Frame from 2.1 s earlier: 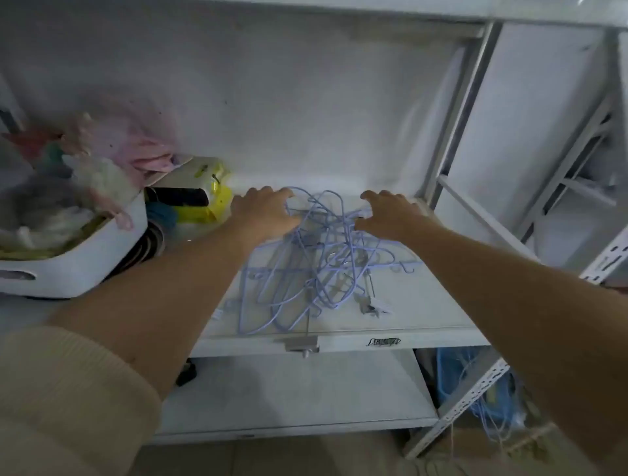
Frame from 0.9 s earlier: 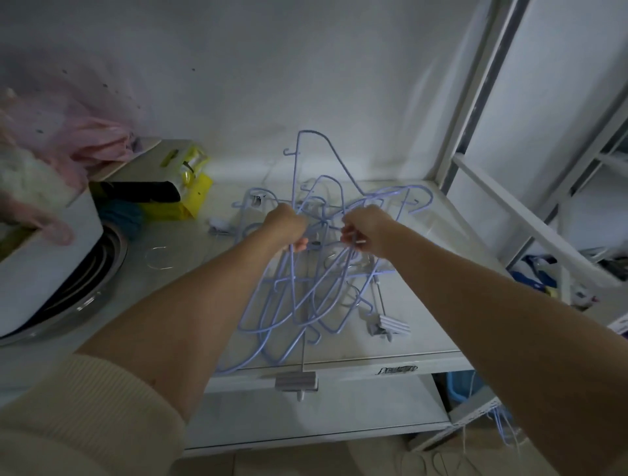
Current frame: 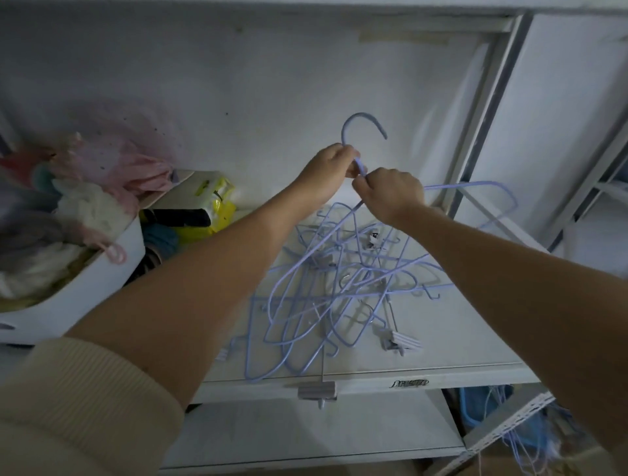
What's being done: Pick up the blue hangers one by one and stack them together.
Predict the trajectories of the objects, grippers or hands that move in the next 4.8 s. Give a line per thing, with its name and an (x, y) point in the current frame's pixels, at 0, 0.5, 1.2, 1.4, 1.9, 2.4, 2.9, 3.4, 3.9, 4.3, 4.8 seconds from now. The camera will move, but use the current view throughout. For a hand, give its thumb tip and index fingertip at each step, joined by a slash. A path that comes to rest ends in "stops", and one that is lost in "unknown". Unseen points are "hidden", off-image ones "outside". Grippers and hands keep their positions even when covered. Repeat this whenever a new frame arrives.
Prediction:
blue plastic hanger: (378, 240) (293, 256) (260, 259) (251, 255) (238, 267) (308, 265) (349, 272) hidden hidden hidden hidden
blue plastic hanger: hidden (327, 272) (315, 266) (327, 233) (382, 186) (415, 240) (390, 272) hidden hidden hidden hidden
blue plastic hanger: hidden (366, 283) (366, 283) (366, 283) (366, 283) (366, 283) (366, 283) (366, 283) (362, 278) (371, 286) (403, 209)
stack of blue hangers: hidden hidden hidden hidden hidden hidden hidden (314, 252) (290, 256) (280, 260) (278, 262)
left hand: (350, 152)/(363, 162) (301, 121)/(302, 119) (275, 140)/(278, 140) (274, 131)/(277, 135) (268, 116)/(275, 120) (319, 118)/(329, 122) (361, 137)/(381, 139) (325, 126)/(328, 131) (294, 136)/(300, 140) (282, 139)/(290, 146) (290, 122)/(298, 127)
right hand: (362, 174)/(375, 194) (348, 198)/(365, 181) (368, 259)/(365, 251) (381, 230)/(357, 215) (408, 193)/(411, 203) (398, 159)/(393, 167) (364, 199)/(361, 204) (394, 228)/(392, 236) (347, 242)/(345, 239) (344, 247)/(340, 244) (381, 163)/(379, 169)

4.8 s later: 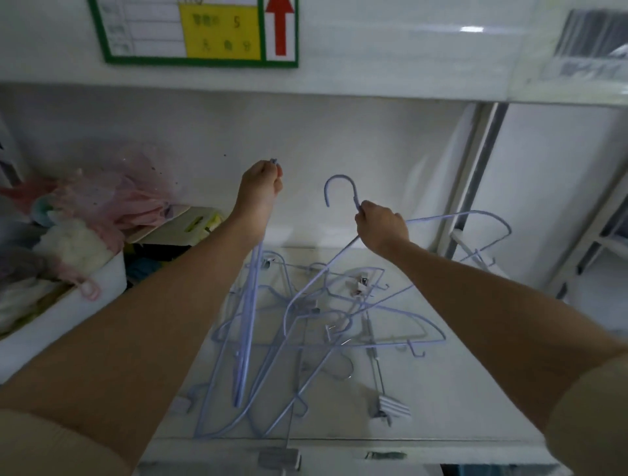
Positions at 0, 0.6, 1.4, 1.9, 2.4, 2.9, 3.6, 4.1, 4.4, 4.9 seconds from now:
blue plastic hanger: (383, 260) (360, 282) (278, 291) hidden hidden hidden hidden hidden hidden hidden
blue plastic hanger: (250, 343) (250, 343) (250, 343) (250, 343) (250, 343) (235, 330) (360, 240) (378, 258) (391, 287) (308, 285)
stack of blue hangers: (248, 309) (271, 309) (270, 301) (245, 300) (205, 318) (197, 319) (213, 298) (262, 303) (288, 308) (292, 298)
left hand: (272, 171)/(277, 177) (292, 171)/(298, 183) (275, 184)/(285, 192) (243, 174)/(243, 183) (222, 189)/(219, 194) (220, 192)/(212, 198) (233, 160)/(226, 171) (292, 178)/(289, 186) (314, 178)/(313, 187) (308, 178)/(316, 187)
right hand: (364, 211)/(364, 216) (346, 202)/(337, 208) (281, 227)/(271, 228) (254, 235)/(249, 217) (297, 310)/(280, 313) (293, 308)/(292, 310) (374, 247)/(375, 243) (371, 222)/(368, 234) (372, 220)/(356, 224) (317, 222)/(308, 202)

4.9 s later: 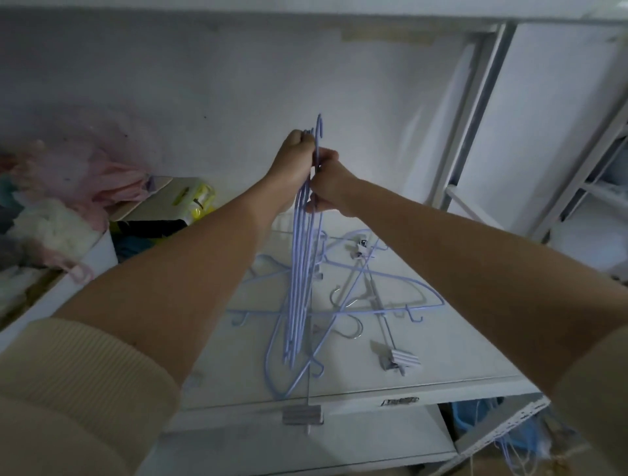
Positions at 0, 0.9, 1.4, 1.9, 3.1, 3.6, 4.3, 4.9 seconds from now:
blue plastic hanger: (329, 290) (312, 292) (329, 260) (373, 233) hidden hidden hidden hidden
blue plastic hanger: (312, 307) (312, 307) (312, 307) (312, 307) (312, 307) (314, 298) (374, 243) (391, 224)
stack of blue hangers: (300, 265) (250, 251) (232, 245) (260, 254) (242, 251) (238, 256) (250, 248) (250, 271)
left hand: (307, 137)/(318, 146) (256, 139)/(262, 148) (245, 117)/(251, 129) (267, 120)/(278, 130) (228, 130)/(232, 136) (228, 146)/(231, 154) (243, 119)/(245, 126) (270, 134)/(272, 142)
right hand: (319, 185)/(306, 164) (321, 255)/(324, 254) (330, 216)/(330, 221) (363, 172)/(356, 175) (285, 219)/(284, 220) (296, 266)/(298, 261) (342, 206)/(341, 209) (377, 172)/(373, 176)

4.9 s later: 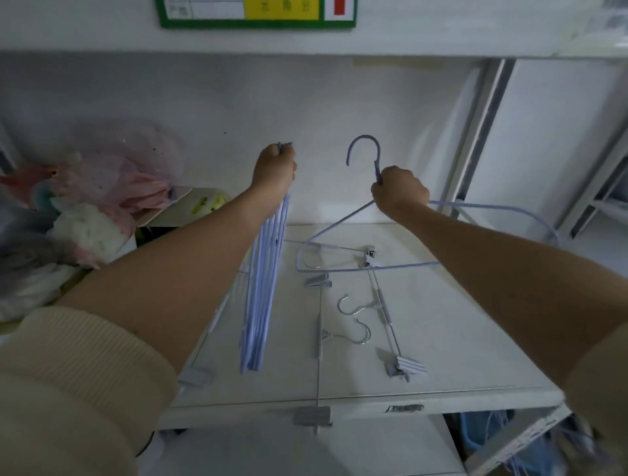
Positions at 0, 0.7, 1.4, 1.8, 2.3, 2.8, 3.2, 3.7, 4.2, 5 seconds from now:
blue plastic hanger: (397, 234) (334, 260) hidden hidden hidden hidden hidden hidden hidden hidden
stack of blue hangers: (263, 275) (314, 269) (310, 261) (333, 233) (332, 216) (338, 228) (383, 214) (419, 264) (434, 280) (449, 290)
left hand: (286, 149)/(288, 156) (320, 149)/(329, 151) (337, 148)/(347, 157) (326, 194)/(325, 193) (312, 194)/(314, 196) (318, 192)/(317, 192) (348, 213)/(320, 202) (397, 255)/(379, 248) (407, 267)/(393, 262) (419, 277)/(406, 270)
right hand: (385, 185)/(381, 189) (334, 196)/(333, 198) (322, 176)/(317, 180) (338, 142)/(335, 147) (317, 153)/(325, 167) (349, 193)/(367, 206) (402, 197)/(406, 205) (440, 261)/(446, 264) (458, 286)/(456, 291) (478, 284)/(479, 287)

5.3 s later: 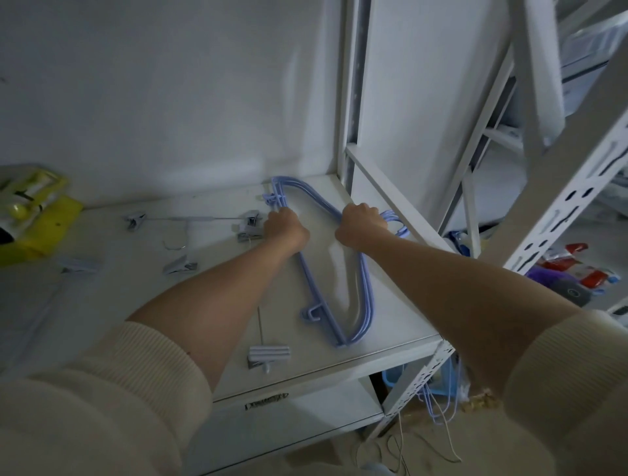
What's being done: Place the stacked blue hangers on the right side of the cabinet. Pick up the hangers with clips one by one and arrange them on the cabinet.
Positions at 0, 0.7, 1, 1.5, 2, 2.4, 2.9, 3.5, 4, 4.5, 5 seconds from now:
stack of blue hangers: (326, 253) (307, 248) stops
metal hanger with clips: (257, 299) (257, 299) (255, 293) (221, 242) (53, 248) (32, 257) (45, 250) (52, 250) (55, 247) (45, 252) (31, 265)
metal hanger with clips: (191, 314) (191, 314) (191, 314) (191, 314) (191, 314) (191, 314) (193, 326) (188, 310) (165, 252) (193, 234) (190, 195)
left hand: (297, 230)/(282, 214) (138, 221)/(141, 212) (135, 233)/(140, 226) (138, 211)/(156, 221) (39, 183)/(46, 185) (17, 199)/(30, 199) (27, 198)/(41, 194) (44, 197)/(57, 195) (48, 189)/(65, 191) (34, 193)/(52, 195) (24, 195)/(39, 199)
right hand: (350, 230)/(352, 222) (235, 242)/(235, 243) (242, 282)/(246, 277) (209, 225)/(213, 232) (162, 231)/(177, 222) (162, 319)/(171, 313) (175, 286)/(171, 292) (164, 276)/(156, 292) (161, 250)/(158, 251) (188, 230)/(193, 230) (164, 199)/(169, 212)

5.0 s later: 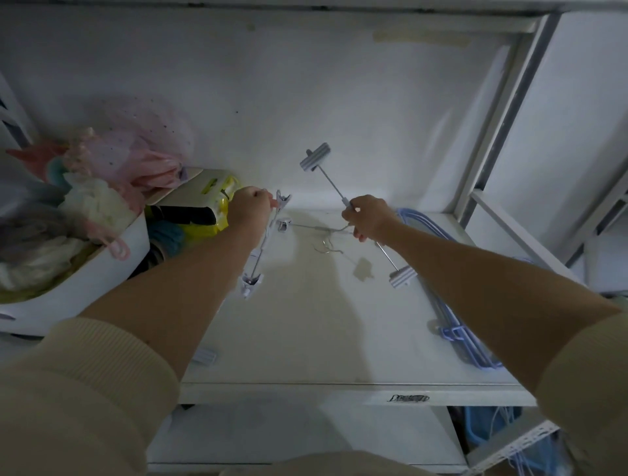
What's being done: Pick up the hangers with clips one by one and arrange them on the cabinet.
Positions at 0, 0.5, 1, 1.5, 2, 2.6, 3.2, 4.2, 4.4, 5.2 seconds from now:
metal hanger with clips: (264, 243) (288, 246) (295, 245) (274, 247) (275, 228) (264, 236) (246, 224) (204, 248) (223, 243) (265, 242)
metal hanger with clips: (355, 212) (342, 206) (337, 230) (316, 240) (284, 229) (270, 236) (252, 224) (209, 249) (227, 242) (268, 243)
metal hanger with clips: (327, 230) (327, 230) (327, 230) (327, 230) (327, 230) (319, 235) (269, 229) (216, 248) (233, 244) (271, 245)
metal hanger with clips: (224, 309) (224, 309) (224, 309) (224, 309) (224, 309) (224, 309) (224, 309) (277, 274) (299, 249) (291, 249)
left hand: (262, 194)/(274, 199) (288, 202)/(290, 204) (297, 198)/(304, 198) (287, 198)/(297, 195) (275, 189)/(283, 189) (264, 195)/(271, 197) (242, 187)/(245, 186) (205, 194)/(212, 198) (229, 192)/(235, 191) (275, 192)/(284, 192)
right hand: (347, 213)/(347, 223) (343, 207)/(334, 205) (340, 208)/(323, 212) (308, 210)/(295, 218) (329, 228)/(315, 221) (326, 238)/(322, 242) (257, 219)/(260, 219) (275, 265)/(275, 263) (299, 233)/(292, 237) (265, 239)/(271, 239)

